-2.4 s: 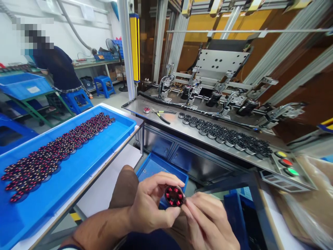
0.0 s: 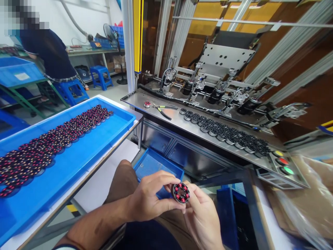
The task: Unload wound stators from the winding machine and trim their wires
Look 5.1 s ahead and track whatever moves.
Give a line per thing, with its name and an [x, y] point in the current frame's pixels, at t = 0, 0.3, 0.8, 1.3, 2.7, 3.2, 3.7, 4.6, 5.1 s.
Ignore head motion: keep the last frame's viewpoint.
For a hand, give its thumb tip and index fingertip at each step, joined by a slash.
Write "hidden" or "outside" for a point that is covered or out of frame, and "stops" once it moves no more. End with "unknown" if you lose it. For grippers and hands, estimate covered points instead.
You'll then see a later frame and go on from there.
red-wire wound stator: [181, 192] [180, 194] [184, 199] [185, 198] hidden hidden [167, 203] [166, 224] [182, 208]
left hand: [185, 205]/[182, 183] [183, 205]/[183, 185] [183, 210]/[183, 192] [187, 206]/[187, 197] unknown
right hand: [186, 187]/[183, 199] [185, 185]/[183, 199] [197, 199]/[192, 204] [194, 209]/[199, 193] unknown

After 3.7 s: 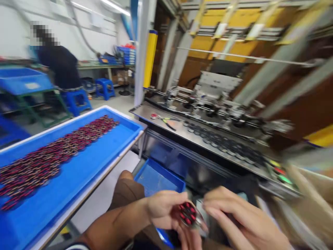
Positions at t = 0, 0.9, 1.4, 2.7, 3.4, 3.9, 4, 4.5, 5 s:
red-wire wound stator: [188, 213] [194, 233] [207, 217] [203, 218] [194, 218] [158, 205] [153, 190] [131, 179] [140, 187]
green and black wire cutters: [168, 122] [168, 122] [168, 122] [168, 122] [168, 122] [168, 122] [168, 122] [170, 123] [176, 155]
left hand: [189, 189]/[206, 227] outside/[196, 217] [213, 239]/[198, 212] [206, 230]/[209, 207] [193, 227]/[210, 212] [160, 215]/[165, 199] [154, 200]/[156, 184] [131, 175]/[134, 171] [141, 183]/[145, 177]

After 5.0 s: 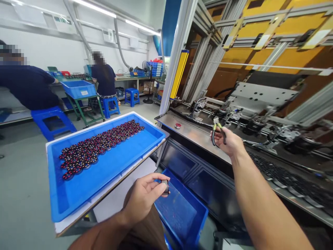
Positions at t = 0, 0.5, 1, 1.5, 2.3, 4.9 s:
red-wire wound stator: [164, 187] [198, 202] [207, 213] [206, 215] [206, 219] [206, 218]
green and black wire cutters: [199, 169] outside outside outside outside hidden
left hand: [167, 184]/[169, 180] [205, 213]/[202, 196] [216, 224]/[212, 205] [212, 226]/[210, 206] [207, 221]/[212, 215] [201, 225]/[209, 214]

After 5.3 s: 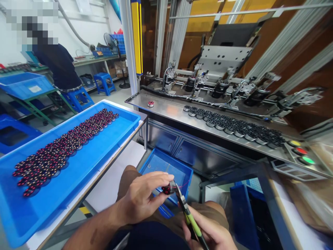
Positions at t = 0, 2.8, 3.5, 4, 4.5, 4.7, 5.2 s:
red-wire wound stator: [150, 103] [150, 103] [151, 100] [172, 168] [197, 210] [195, 205] [185, 195]
green and black wire cutters: [187, 214] [166, 106] stops
left hand: [167, 192]/[171, 183] [128, 116]/[129, 110] [156, 96]/[156, 93] [169, 175]/[172, 155] [205, 230]/[202, 195] [199, 218]/[204, 193] [187, 214]/[190, 178]
right hand: [189, 232]/[176, 199] [170, 96]/[170, 100] [171, 95]/[173, 94] [185, 174]/[183, 187] outside [192, 243]/[180, 223] [211, 220]/[201, 220]

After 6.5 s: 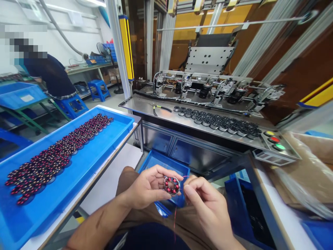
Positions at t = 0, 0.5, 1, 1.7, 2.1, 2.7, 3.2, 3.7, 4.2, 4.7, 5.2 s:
red-wire wound stator: [172, 185] [171, 187] [170, 188] [170, 187] [172, 192] [169, 190] [174, 199] [177, 196] [174, 193] [175, 187] [175, 191]
left hand: [172, 200]/[173, 177] [179, 197]/[175, 177] [173, 193]/[176, 179] [174, 196]/[175, 179] [174, 199]/[179, 183] [172, 198]/[175, 180] [180, 217]/[183, 190] [185, 218]/[186, 188] [184, 208]/[176, 179] [172, 194]/[184, 182] [163, 200]/[166, 177]
right hand: [186, 184]/[187, 197] [182, 188]/[182, 199] [186, 184]/[181, 188] [181, 192]/[180, 198] [185, 192]/[184, 202] [182, 195]/[178, 201] [184, 220]/[179, 197] [187, 205]/[182, 208] [187, 196]/[183, 199] [188, 189]/[183, 197] [190, 189]/[186, 199]

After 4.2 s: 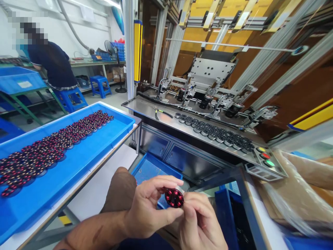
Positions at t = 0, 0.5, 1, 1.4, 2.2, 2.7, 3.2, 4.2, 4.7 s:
left hand: [182, 214]/[177, 184] [172, 198]/[183, 188] [165, 204]/[167, 181] [176, 205]/[174, 187] [175, 208]/[178, 186] [172, 197]/[180, 195] [178, 205]/[179, 190] [172, 171]/[180, 201] [169, 172]/[178, 183]
right hand: [186, 202]/[183, 204] [188, 195]/[183, 203] [190, 195]/[185, 204] [187, 193]/[184, 202] [179, 186]/[177, 200] [186, 200]/[181, 203] [187, 203]/[180, 198] [194, 187]/[186, 202] [188, 186]/[183, 198]

